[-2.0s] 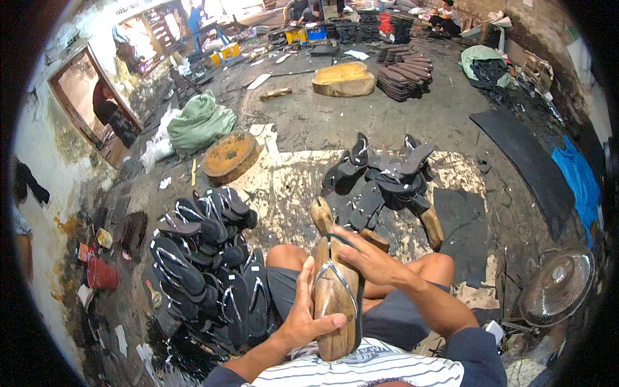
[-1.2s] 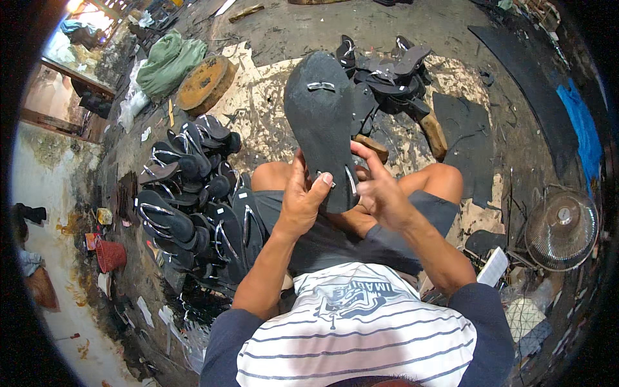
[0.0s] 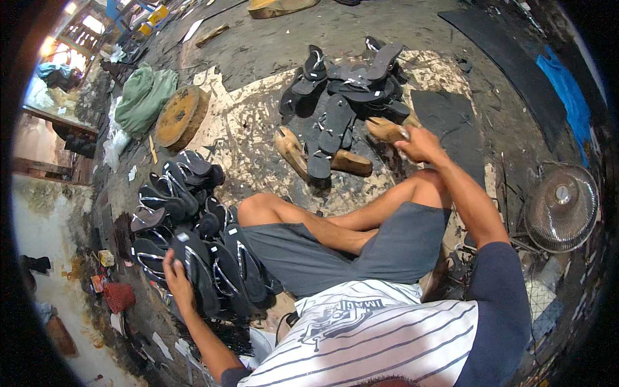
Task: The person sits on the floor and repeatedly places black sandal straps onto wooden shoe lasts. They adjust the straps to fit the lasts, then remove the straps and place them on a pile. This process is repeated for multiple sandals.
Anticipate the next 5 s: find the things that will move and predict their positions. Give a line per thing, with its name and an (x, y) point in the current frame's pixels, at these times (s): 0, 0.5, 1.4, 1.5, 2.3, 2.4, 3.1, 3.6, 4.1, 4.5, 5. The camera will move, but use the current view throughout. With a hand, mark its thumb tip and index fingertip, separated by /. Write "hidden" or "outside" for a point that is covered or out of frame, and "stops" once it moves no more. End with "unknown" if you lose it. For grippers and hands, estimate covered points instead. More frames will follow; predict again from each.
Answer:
wooden shoe last: (389, 132) (396, 142) stops
wooden shoe last: (351, 164) (351, 164) (351, 164) (351, 164) (351, 164) (348, 160) (313, 186) (298, 194) (288, 203) (294, 236) (299, 263)
black sandal with silver straps: (196, 271) (211, 282) stops
black sandal with silver straps: (334, 123) (336, 121) (332, 224) (339, 241) (287, 197) (291, 187) (267, 148) (252, 176) (264, 211) (300, 226) (306, 245)
left hand: (174, 259)/(169, 250) (253, 184)/(258, 182) (310, 197)/(310, 185) (319, 227)/(318, 217) (287, 216)/(275, 189) (284, 209)/(275, 190) (271, 186)/(258, 166) (257, 164)/(226, 133) (219, 170)/(232, 141) (300, 251)/(270, 220) (306, 307)/(269, 252)
right hand: (392, 145)/(399, 133) (332, 134)/(339, 143) (341, 196)/(337, 180) (328, 215)/(325, 206) (365, 135)/(370, 128) (352, 162)/(356, 144) (332, 227)/(343, 187) (326, 237)/(335, 193) (316, 244)/(334, 208) (342, 270)/(330, 232) (366, 270)/(364, 278)

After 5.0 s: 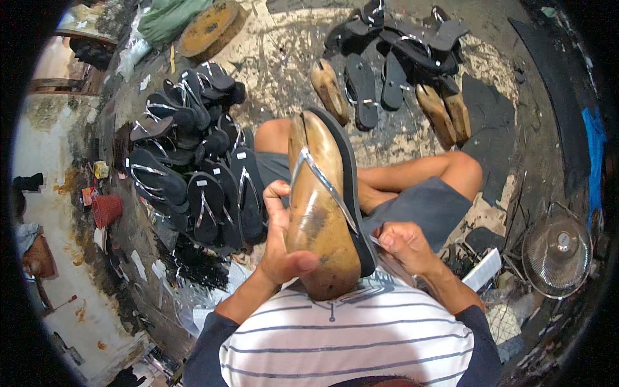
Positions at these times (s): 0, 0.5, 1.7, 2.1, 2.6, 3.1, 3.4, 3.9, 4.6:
wooden shoe last: (319, 208) (351, 219) (313, 166) (295, 157) (278, 150) (266, 145) (385, 135) (416, 147) (416, 147)
black sandal with silver straps: (342, 191) (328, 194) (360, 123) (325, 102) (324, 106) (213, 121) (153, 184) (157, 190) (157, 190)
black sandal with silver straps: (361, 91) (361, 91) (361, 91) (361, 91) (361, 91) (361, 91) (361, 91) (362, 76) (351, 213)
left hand: (325, 265)/(289, 187) (297, 212)/(339, 199) (278, 165)/(319, 94) (326, 156)/(314, 112) (338, 178)/(299, 114) (187, 140)/(211, 113) (132, 188)/(121, 182) (201, 144)/(187, 130) (342, 179)/(336, 169)
right hand: (388, 236)/(380, 243) (396, 136)/(354, 133) (396, 182)/(325, 177) (363, 170)/(362, 124) (360, 148)/(350, 122) (299, 169)/(303, 133) (397, 140)/(394, 125) (350, 108)/(376, 87) (352, 166)/(346, 153)

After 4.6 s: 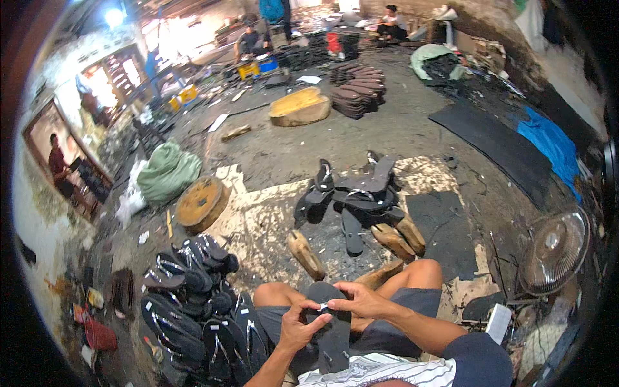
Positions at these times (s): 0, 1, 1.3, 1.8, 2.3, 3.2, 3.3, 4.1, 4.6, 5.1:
wooden shoe last: (379, 277) (366, 273) (352, 242) (309, 285) (301, 288) (315, 338) (313, 337) hidden hidden (283, 275)
black sandal with silver straps: (331, 326) (294, 285) (284, 277) (272, 270) (285, 287) (327, 317) (325, 316) (308, 273) (310, 271) (256, 282)
left hand: (325, 314)/(318, 308) (292, 300)/(280, 287) (275, 289)/(268, 282) (276, 298)/(272, 277) (244, 262)/(256, 242) (302, 348)/(292, 323) (301, 349)/(290, 323) (315, 305)/(298, 278) (334, 320)/(296, 278) (252, 306)/(267, 270)
right hand: (329, 303)/(323, 296) (383, 273)/(379, 265) (368, 259)/(366, 243) (332, 313)/(340, 283) (323, 321)/(335, 291) (355, 334)/(361, 350) (359, 335)/(371, 350) (338, 320)/(337, 282) (337, 301)/(334, 281) (318, 318)/(326, 276)

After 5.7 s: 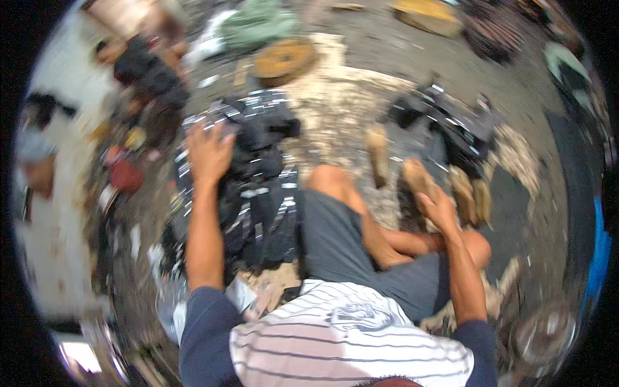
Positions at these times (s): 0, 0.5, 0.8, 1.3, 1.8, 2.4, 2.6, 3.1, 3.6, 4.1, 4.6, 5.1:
wooden shoe last: (462, 195) (462, 195) (462, 195) (462, 195) (462, 195) (462, 195) (462, 195) (453, 188) (385, 194) (382, 190) (379, 210) (348, 261)
black sandal with silver straps: hidden (440, 129) (451, 137) (414, 181) (370, 250) (399, 205) (379, 188) (364, 173) (361, 146) (355, 176) (372, 194) (384, 245)
left hand: (226, 138)/(213, 119) (212, 145)/(203, 130) (290, 158)/(291, 140) (408, 194)/(411, 154) (376, 243)/(385, 229) (388, 242)/(390, 192) (366, 224)/(364, 186) (352, 183)/(354, 175) (353, 187)/(354, 166) (311, 114)/(344, 102) (386, 234)/(353, 178) (346, 272)/(332, 221)
right hand: (421, 196)/(430, 186) (458, 147)/(451, 153) (463, 151)/(456, 152) (444, 190)/(443, 186) (389, 236)/(388, 227) (408, 201)/(407, 196) (438, 178)/(439, 172) (455, 193)/(462, 182) (383, 231)/(401, 204) (380, 239)/(411, 217) (386, 215)/(394, 184) (390, 275)/(386, 301)

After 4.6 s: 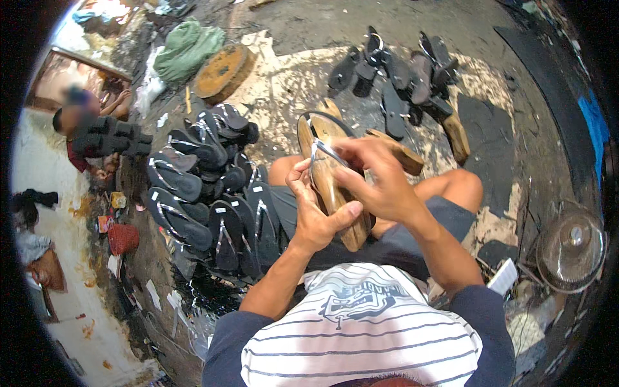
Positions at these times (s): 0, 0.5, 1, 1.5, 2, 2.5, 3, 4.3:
wooden shoe last: (336, 184) (325, 241) (359, 214) (354, 242) (328, 235) (310, 188) hidden (362, 138)
black sandal with silver straps: (327, 169) (348, 224) (378, 203) (336, 225) (356, 194) (350, 149) (332, 129) (249, 142)
left hand: (353, 205)/(306, 160) (314, 256)/(300, 209) (374, 290)/(342, 199) (324, 250)/(350, 252) (356, 264)/(303, 181) (295, 183)/(313, 123) (344, 187)/(328, 149) (244, 127)/(235, 124)
right hand: (345, 186)/(345, 152) (375, 245)/(382, 273) (398, 168)/(361, 178) (385, 162)/(352, 169) (341, 153)/(336, 166) (384, 204)/(323, 193) (363, 183)/(361, 148) (366, 152)/(375, 146)

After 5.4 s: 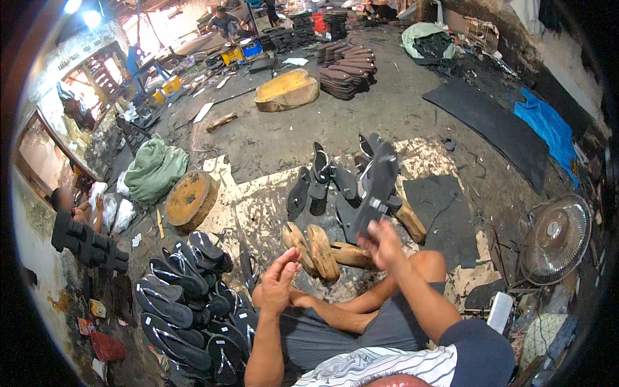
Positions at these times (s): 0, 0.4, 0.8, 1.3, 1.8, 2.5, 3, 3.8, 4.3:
wooden shoe last: (352, 255) (352, 255) (352, 255) (352, 255) (352, 255) (341, 255) (313, 294) (306, 289) (316, 346)
black sandal with silver straps: (377, 192) (335, 296) (349, 330) (349, 303) (272, 290) (270, 270) (275, 275) (290, 288) (326, 328)
left hand: (293, 264)/(291, 249) (319, 288)/(317, 272) (340, 316)/(335, 310) (354, 321)/(321, 291) (270, 303)/(268, 294) (266, 282)/(267, 278) (286, 293)/(257, 265) (295, 290)/(268, 270) (308, 369)/(290, 336)
right hand: (373, 225)/(369, 220) (360, 315)/(352, 302) (343, 310)/(337, 299) (345, 292)/(343, 285) (296, 256)/(304, 242) (357, 279)/(355, 260) (336, 322)/(338, 287) (325, 324)/(333, 292) (353, 341)/(361, 357)

